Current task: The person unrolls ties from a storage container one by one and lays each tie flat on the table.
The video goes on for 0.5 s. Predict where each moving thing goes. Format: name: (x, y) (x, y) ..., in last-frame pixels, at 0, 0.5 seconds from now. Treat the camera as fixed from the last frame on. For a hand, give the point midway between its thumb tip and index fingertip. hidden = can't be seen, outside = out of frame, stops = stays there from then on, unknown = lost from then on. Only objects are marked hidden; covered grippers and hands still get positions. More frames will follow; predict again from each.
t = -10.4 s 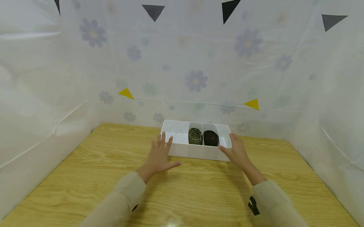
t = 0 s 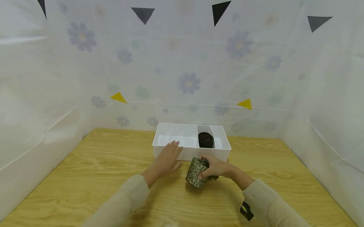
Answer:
left hand: (183, 155) (184, 167)

